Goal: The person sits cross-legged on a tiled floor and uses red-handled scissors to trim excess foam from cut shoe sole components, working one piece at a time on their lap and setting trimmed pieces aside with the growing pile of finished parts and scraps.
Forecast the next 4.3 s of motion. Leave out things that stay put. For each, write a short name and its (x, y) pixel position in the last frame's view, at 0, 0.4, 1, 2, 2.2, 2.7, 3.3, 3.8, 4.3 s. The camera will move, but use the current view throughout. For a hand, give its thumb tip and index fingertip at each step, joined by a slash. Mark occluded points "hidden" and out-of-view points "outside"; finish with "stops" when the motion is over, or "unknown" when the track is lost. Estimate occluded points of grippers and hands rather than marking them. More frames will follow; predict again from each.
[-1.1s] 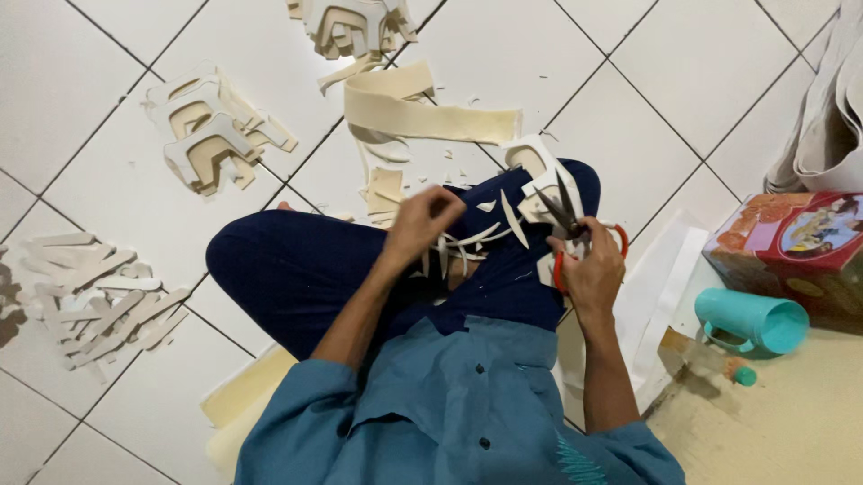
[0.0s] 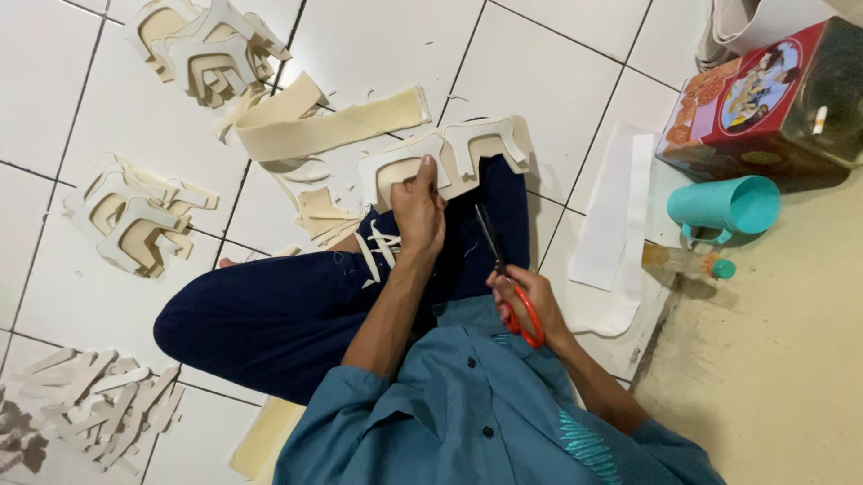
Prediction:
red-handled scissors: (507, 280) (485, 258) (484, 245) (487, 254) (488, 253) (484, 255) (484, 252) (487, 251) (461, 240)
white arch-shaped sole piece on foam: (402, 164) (407, 192) (410, 205) (395, 186) (392, 189) (416, 207) (442, 231) (421, 241) (302, 210)
white arch-shaped sole piece with wide foam margin: (485, 143) (490, 156) stops
left hand: (427, 161)/(431, 165) (434, 188)/(439, 197) (439, 202)/(445, 200) (423, 227)/(411, 167) (430, 231)/(421, 165) (438, 216)/(435, 210) (427, 206)/(426, 185) (428, 222)/(428, 190) (268, 214)/(270, 192)
right hand: (498, 276)/(491, 288) (472, 255)/(468, 260) (476, 244)/(465, 253) (489, 266)/(468, 263) (489, 264)/(479, 271) (481, 266)/(472, 269) (478, 254)/(469, 238) (491, 268)/(476, 266) (466, 244)/(454, 257)

